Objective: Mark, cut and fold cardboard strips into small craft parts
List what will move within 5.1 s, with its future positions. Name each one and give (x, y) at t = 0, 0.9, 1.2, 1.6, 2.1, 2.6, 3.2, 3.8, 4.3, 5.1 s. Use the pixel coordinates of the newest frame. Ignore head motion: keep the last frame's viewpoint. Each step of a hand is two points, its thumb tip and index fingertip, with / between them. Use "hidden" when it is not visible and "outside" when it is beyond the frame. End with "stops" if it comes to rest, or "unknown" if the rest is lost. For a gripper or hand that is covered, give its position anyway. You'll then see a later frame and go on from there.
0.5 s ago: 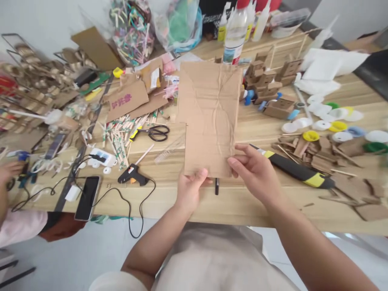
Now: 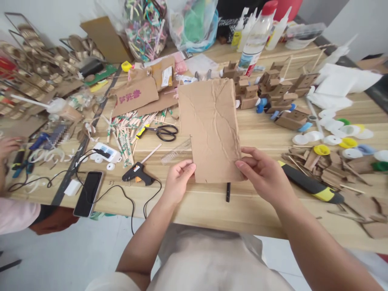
notched brown cardboard sheet: (212, 130) (222, 148) (210, 157) (212, 155) stops
clear plastic ruler: (179, 150) (179, 150) (179, 150) (175, 153) (177, 150) (190, 175) (173, 192) (203, 179) stops
black marker pen: (229, 188) (264, 183) (276, 182) (251, 191) (245, 194) (245, 194) (249, 212) (241, 194) (243, 191) (243, 189)
left hand: (202, 164)/(197, 169) (210, 168)/(199, 180) (202, 178)/(196, 182) (172, 162)/(175, 152) (176, 167)/(172, 172) (189, 189)/(183, 196) (168, 167)/(157, 162) (196, 157)/(193, 145) (202, 191)/(206, 166) (200, 189)/(206, 166)
right hand: (229, 161)/(230, 153) (253, 183)/(242, 189) (280, 183)/(270, 184) (239, 189)/(229, 182) (233, 192)/(224, 184) (231, 193)/(224, 181) (231, 208)/(228, 205) (228, 193)/(220, 185) (232, 192)/(222, 185) (233, 189)/(221, 183)

